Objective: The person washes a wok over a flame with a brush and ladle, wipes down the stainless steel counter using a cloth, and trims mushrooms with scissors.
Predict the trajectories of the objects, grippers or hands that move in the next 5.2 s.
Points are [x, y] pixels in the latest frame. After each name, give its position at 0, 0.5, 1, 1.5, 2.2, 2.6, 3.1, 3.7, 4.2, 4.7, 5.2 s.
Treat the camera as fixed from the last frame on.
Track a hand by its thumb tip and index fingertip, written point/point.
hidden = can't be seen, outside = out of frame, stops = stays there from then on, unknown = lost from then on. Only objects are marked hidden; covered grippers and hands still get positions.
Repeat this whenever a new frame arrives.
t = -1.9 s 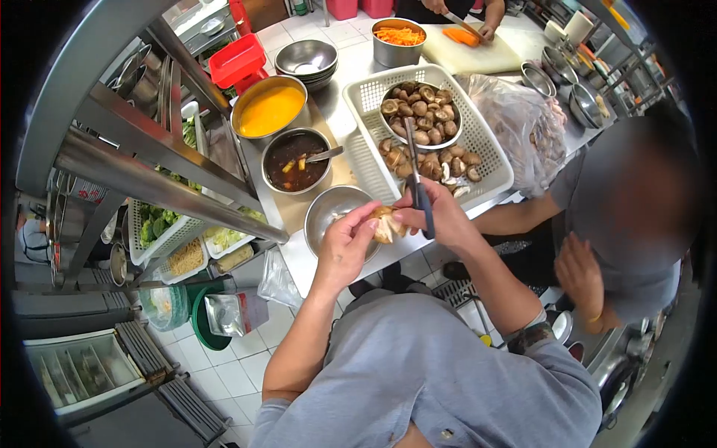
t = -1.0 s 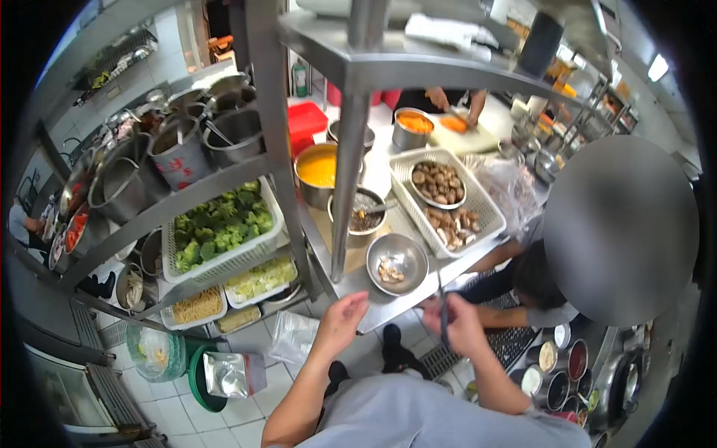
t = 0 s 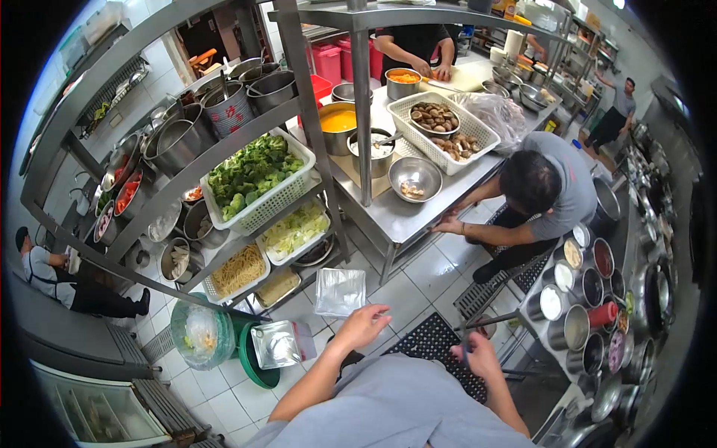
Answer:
black-handled scissors: [465, 345] [364, 325] [350, 351] [346, 362] [402, 419] outside [422, 443] [428, 433] [407, 430] [352, 409] outside
left hand: [388, 319]/[385, 308] [286, 294]/[287, 288] [294, 300]/[300, 293] [290, 308]/[296, 299] [328, 375]/[331, 363] [356, 414]/[359, 400] [357, 414]/[357, 400] [348, 408]/[349, 394] [320, 401]/[322, 389] [258, 364]/[258, 360] [250, 364]/[247, 362]
right hand: [453, 349]/[463, 347] [350, 335]/[369, 339] [333, 359]/[350, 368] [331, 371]/[347, 381] [383, 428]/[395, 435] outside outside [414, 440]/[419, 444] [391, 437]/[398, 439] [338, 416]/[346, 421] outside

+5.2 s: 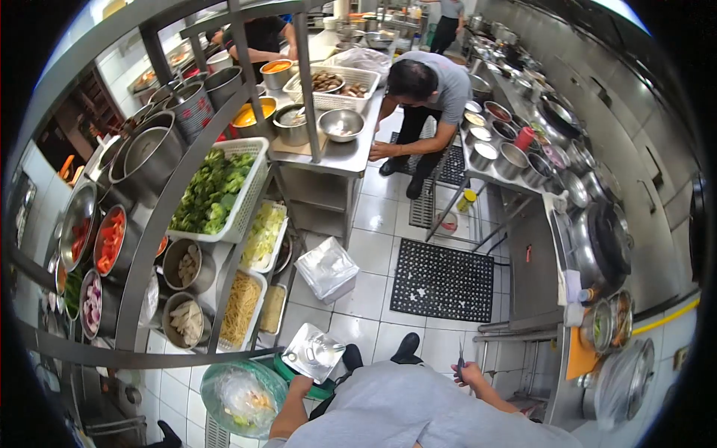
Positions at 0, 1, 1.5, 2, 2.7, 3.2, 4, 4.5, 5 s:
black-handled scissors: [460, 361] [490, 345] [489, 325] [506, 287] [490, 253] [478, 231] [468, 247] [483, 244] [484, 230]
left hand: [314, 381]/[310, 384] [365, 348]/[360, 351] [367, 353]/[360, 358] [378, 305]/[373, 310] [408, 302]/[403, 309] [411, 322]/[407, 329] [353, 316]/[356, 321] [382, 302]/[383, 307] [407, 300]/[403, 307]
right hand: [451, 366]/[456, 371] [484, 349]/[484, 355] [483, 327]/[485, 332] [499, 284]/[503, 289] [499, 269]/[500, 271] [477, 237]/[480, 239] [466, 258]/[473, 262] [480, 252]/[485, 255] [479, 230]/[482, 235]

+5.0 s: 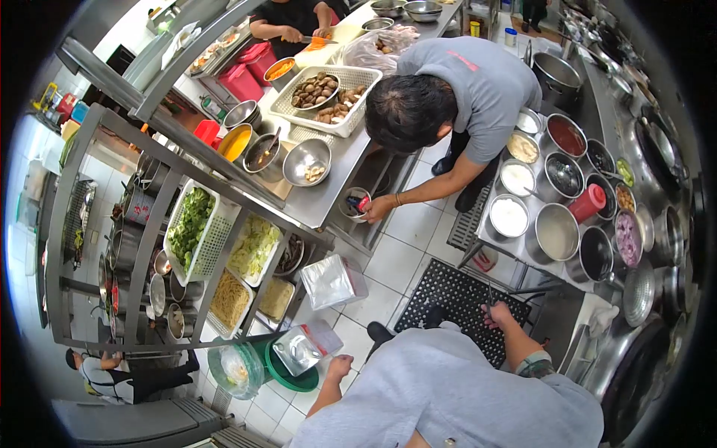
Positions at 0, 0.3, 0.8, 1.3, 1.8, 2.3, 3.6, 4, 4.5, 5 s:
black-handled scissors: [488, 308] [487, 309] [492, 298] [476, 300] hidden hidden [459, 205] [425, 132] [430, 98] [428, 91]
left hand: [352, 357]/[351, 359] [349, 341]/[349, 344] [355, 347]/[354, 350] [346, 302]/[343, 300] [301, 142]/[300, 137] [334, 110]/[338, 108] [336, 92]/[335, 87] [370, 44]/[371, 40] [381, 48]/[382, 49] [396, 56]/[390, 60]
right hand: [481, 307]/[485, 311] [479, 315]/[484, 318] [484, 304]/[490, 307] [472, 301]/[477, 305] [473, 274]/[478, 281] [472, 287]/[475, 293] [447, 209]/[457, 213] [418, 135]/[432, 138] [428, 99]/[440, 105] [427, 93]/[438, 98]

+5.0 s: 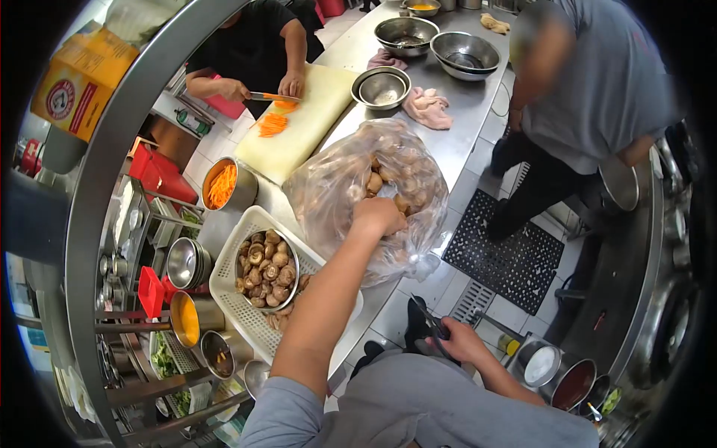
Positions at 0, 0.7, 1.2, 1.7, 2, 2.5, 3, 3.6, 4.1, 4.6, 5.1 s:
black-handled scissors: [431, 321] [422, 333] [316, 361] [286, 394] [292, 408] [286, 407] [283, 405] [280, 358] [374, 260] [464, 226] [466, 227]
large light-brown shiitake mushroom: hidden [322, 263] [279, 358] [262, 392] [265, 400] [255, 400] [252, 401] [293, 388] hidden hidden hidden
left hand: [399, 222]/[388, 216] [322, 281]/[315, 245] [280, 371]/[272, 348] [260, 399]/[259, 385] [261, 405]/[263, 395] [251, 407]/[251, 397] [247, 407]/[249, 397] [283, 391]/[287, 375] [290, 331]/[282, 317] [387, 200]/[388, 197] [371, 193]/[367, 186]
right hand: [427, 342]/[442, 333] [404, 355]/[425, 338] [329, 381]/[333, 358] [297, 411]/[303, 391] [289, 419]/[308, 407] [281, 423]/[304, 408] [284, 421]/[301, 409] [289, 387]/[292, 375] [358, 283]/[370, 272] [445, 247]/[455, 244] [450, 246]/[460, 245]

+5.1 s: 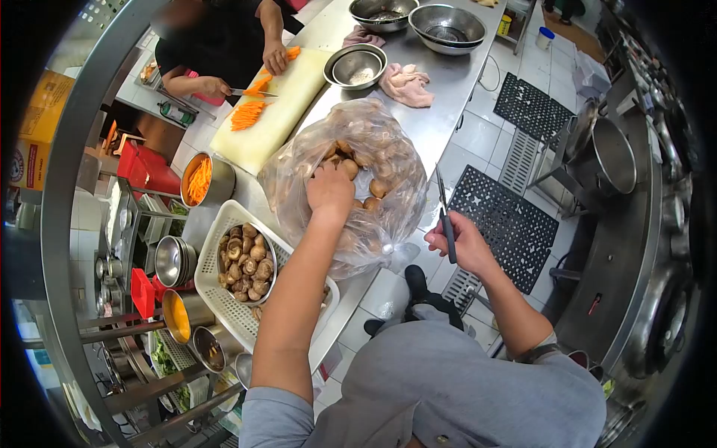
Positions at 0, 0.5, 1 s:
black-handled scissors: [445, 216] [383, 237] [278, 372]
small dark-brown shiitake mushroom: hidden [321, 229] [257, 378]
left hand: [344, 181]/[340, 173] [305, 237]/[312, 223] [253, 386]/[254, 373]
right hand: [427, 237]/[438, 235] [384, 271]/[401, 245] [300, 383]/[288, 363]

